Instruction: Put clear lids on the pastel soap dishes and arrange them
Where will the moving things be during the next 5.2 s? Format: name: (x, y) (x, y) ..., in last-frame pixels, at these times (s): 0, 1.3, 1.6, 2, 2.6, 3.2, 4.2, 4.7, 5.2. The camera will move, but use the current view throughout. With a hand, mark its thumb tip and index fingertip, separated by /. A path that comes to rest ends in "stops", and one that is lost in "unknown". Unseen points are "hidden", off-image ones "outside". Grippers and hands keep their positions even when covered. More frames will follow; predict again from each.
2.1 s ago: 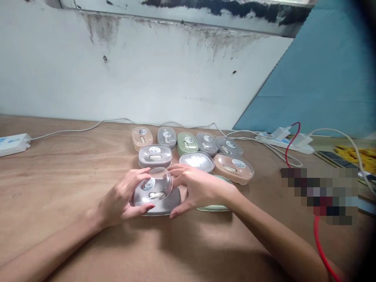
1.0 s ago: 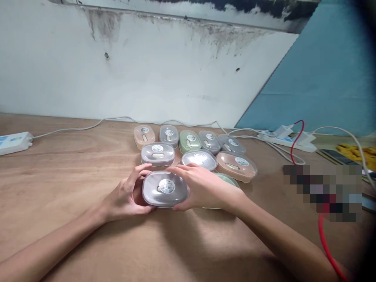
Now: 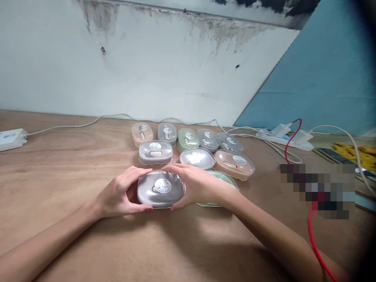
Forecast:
clear lid with sticker: (161, 188) (160, 188) (159, 189) (158, 191) (158, 191) (178, 161) (187, 154) (189, 132) (189, 132)
gray slotted soap dish insert: (161, 190) (162, 192) (161, 194) (159, 197) (160, 197) (152, 199) (108, 144) (94, 152) (94, 152)
cream soap dish base: hidden hidden hidden hidden hidden hidden (145, 184) (145, 191) (136, 238)
clear lid with sticker: (155, 150) (155, 150) (155, 150) (155, 150) (155, 150) (155, 150) (155, 150) (158, 157) (166, 164)
gray slotted soap dish insert: (155, 154) (155, 154) (155, 154) (155, 154) (155, 154) (155, 154) (155, 154) (158, 161) (156, 177)
left hand: (150, 206)/(154, 171) (149, 205)/(153, 172) (148, 205)/(151, 173) (148, 206)/(150, 174) (147, 207)/(150, 175) (147, 211)/(150, 171) (116, 153)/(109, 141) (140, 171)/(148, 160) (147, 186)/(140, 162)
right hand: (172, 212)/(160, 174) (171, 211)/(158, 173) (170, 212)/(158, 171) (170, 211)/(157, 171) (169, 214)/(157, 173) (183, 178)/(177, 147) (183, 157)/(186, 156) (171, 169)/(166, 149) (165, 175)/(166, 156)

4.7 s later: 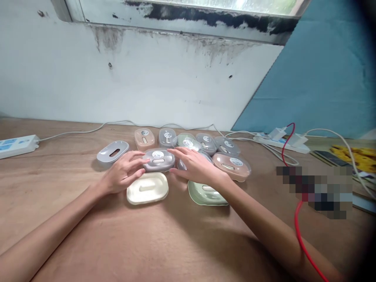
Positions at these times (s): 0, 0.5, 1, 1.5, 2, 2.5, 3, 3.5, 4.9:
cream soap dish base: (147, 189) (141, 219) stops
clear lid with sticker: (159, 158) (166, 164) (172, 147) (155, 157) stops
gray slotted soap dish insert: (159, 162) (157, 176) (154, 174) (127, 146) (116, 157) stops
cream soap dish base: hidden hidden hidden (145, 180) (145, 180) (109, 187) (113, 185) stops
clear lid with sticker: hidden hidden hidden (192, 162) (180, 167) (184, 160) hidden hidden hidden
gray slotted soap dish insert: (195, 163) (195, 163) (195, 163) (191, 165) (178, 177) (166, 183) (164, 175) (187, 156) (192, 165)
clear lid with sticker: (208, 190) (208, 190) (208, 190) (208, 190) (208, 190) (208, 190) (208, 190) (208, 190) (189, 159)
left hand: (143, 172)/(150, 162) (149, 186)/(142, 164) (149, 187)/(152, 175) (128, 158)/(126, 147) (146, 178)/(144, 159) (155, 198)/(161, 185) (151, 187)/(159, 173) (146, 182)/(149, 177) (145, 181)/(148, 180)
right hand: (171, 170)/(166, 152) (165, 174)/(166, 158) (179, 158)/(184, 151) (194, 171)/(189, 155) (175, 173)/(173, 156) (176, 166)/(184, 155) (170, 192)/(165, 177) (189, 175)/(185, 160) (184, 178)/(186, 152)

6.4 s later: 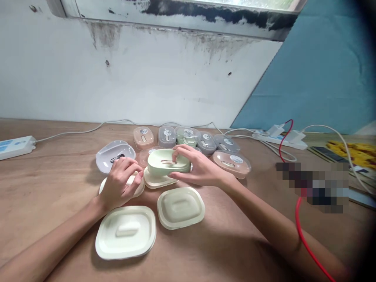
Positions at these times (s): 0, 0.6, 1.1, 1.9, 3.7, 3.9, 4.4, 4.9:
green slotted soap dish insert: (169, 162) (150, 157) (150, 157) (150, 157) (150, 157) (150, 157) hidden hidden
clear lid with sticker: (143, 135) (143, 135) (157, 142) (178, 155) hidden hidden hidden hidden
peach slotted soap dish insert: (143, 139) (143, 139) (144, 134) (176, 165) (148, 138) (147, 138) (141, 133) (141, 133)
cream soap dish base: hidden hidden hidden (171, 181) (156, 191) stops
clear lid with sticker: (232, 161) (232, 161) hidden hidden hidden (227, 164) (179, 147) (189, 141)
peach slotted soap dish insert: (231, 165) (231, 165) (231, 165) (231, 165) hidden (230, 168) (183, 156) (170, 159)
left hand: (140, 172)/(142, 176) (143, 138)/(140, 137) (157, 141)/(146, 126) (161, 177)/(174, 144) (149, 150)/(145, 135) (149, 146)/(142, 131) (181, 180)/(189, 132) (159, 169)/(169, 154)
right hand: (172, 176)/(172, 164) (172, 152)/(171, 149) (183, 144)/(180, 138) (187, 170)/(181, 148) unknown

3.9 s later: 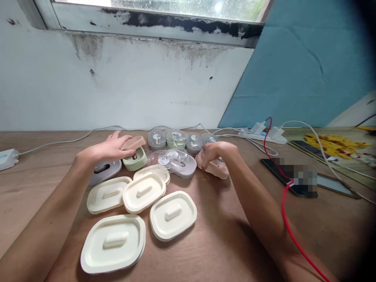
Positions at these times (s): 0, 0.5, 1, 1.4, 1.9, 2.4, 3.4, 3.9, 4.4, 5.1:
peach slotted soap dish insert: (133, 143) (118, 139) stops
clear lid with sticker: (213, 164) (163, 151) (175, 144) (191, 184) stops
peach slotted soap dish insert: (213, 167) (155, 161) (150, 164) (142, 155) (144, 159) (114, 163) stops
cream soap dish base: hidden hidden hidden (142, 163) (95, 209) stops
clear lid with sticker: (194, 140) hidden hidden hidden (194, 140) (190, 124) (173, 147) (179, 152) stops
gray slotted soap dish insert: (194, 144) hidden hidden hidden (194, 143) (190, 128) (152, 160) (142, 146) (143, 150) hidden
cream soap dish base: hidden hidden hidden hidden hidden hidden (150, 167) (140, 226) stops
clear lid with sticker: (211, 142) (211, 142) (211, 142) (211, 142) (211, 142) (211, 142) (212, 142) (212, 142) (212, 133) (181, 138)
gray slotted soap dish insert: (211, 146) (211, 146) (211, 146) (211, 146) (211, 146) (211, 146) (211, 145) (212, 145) (210, 136) (154, 164)
left hand: (137, 151)/(131, 136) (164, 183)/(171, 135) (146, 174)/(156, 158) (141, 164)/(144, 156) (143, 170)/(144, 164) (151, 154)/(149, 133) (148, 172)/(152, 160) (142, 159)/(139, 152) (146, 155)/(148, 142) (153, 175)/(159, 144)
right hand: (204, 168)/(205, 159) (155, 171)/(155, 145) (163, 155)/(173, 139) (177, 132)/(180, 137) (184, 151)/(193, 136) (191, 138)/(190, 120) (177, 159)/(174, 142) (200, 142)/(208, 133) (206, 133)/(213, 126) (183, 149)/(177, 133)

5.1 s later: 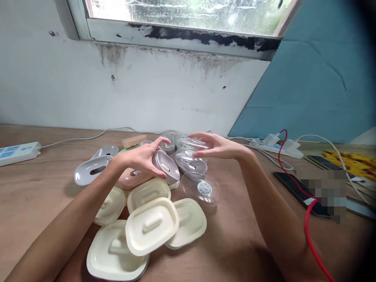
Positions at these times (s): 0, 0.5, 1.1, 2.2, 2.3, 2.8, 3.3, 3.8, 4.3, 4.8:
cream soap dish base: (152, 226) (152, 226) (152, 226) (157, 216) (158, 209) (168, 210) hidden hidden hidden hidden
gray slotted soap dish insert: (167, 167) (166, 162) (153, 156) (174, 145) stops
cream soap dish base: (169, 180) (154, 187) (154, 187) hidden hidden hidden hidden hidden hidden hidden
clear lid with sticker: (168, 141) (168, 141) (165, 141) (180, 128) (181, 128) (178, 141) (180, 165) (167, 171) (172, 173) (180, 150)
gray slotted soap dish insert: (168, 145) (168, 145) (164, 144) (175, 130) (176, 131) (180, 143) (178, 168) (167, 173) (167, 181) (173, 188)
left hand: (165, 178)/(171, 147) (165, 170)/(158, 170) (150, 170)/(153, 153) (164, 199)/(178, 167) (165, 193)/(178, 164) (167, 240)/(176, 201) (179, 183)/(177, 165) (162, 176)/(159, 164) (166, 195)/(150, 163) (167, 206)/(173, 187)

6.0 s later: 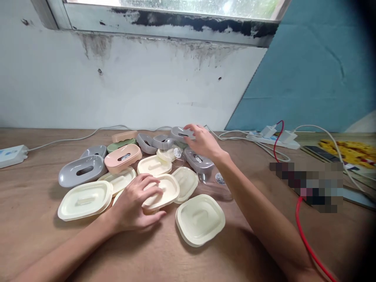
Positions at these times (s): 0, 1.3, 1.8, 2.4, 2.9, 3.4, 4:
peach slotted soap dish insert: (123, 157) (123, 157) (123, 157) (123, 143) (150, 170) (167, 175) (156, 194)
cream soap dish base: (160, 192) (168, 204) (169, 238) (168, 215) (155, 209) (161, 196) (159, 205)
left hand: (162, 211)/(164, 196) (163, 221)/(171, 209) (160, 259)/(173, 231) (160, 237)/(166, 211) (150, 226)/(155, 206) (154, 209)/(154, 187) (154, 209)/(149, 174)
right hand: (186, 137)/(183, 131) (183, 159)/(178, 157) (151, 167)/(143, 157) (131, 156)/(139, 157) (162, 157)/(167, 165) (171, 182)/(183, 181) (172, 216)/(164, 195)

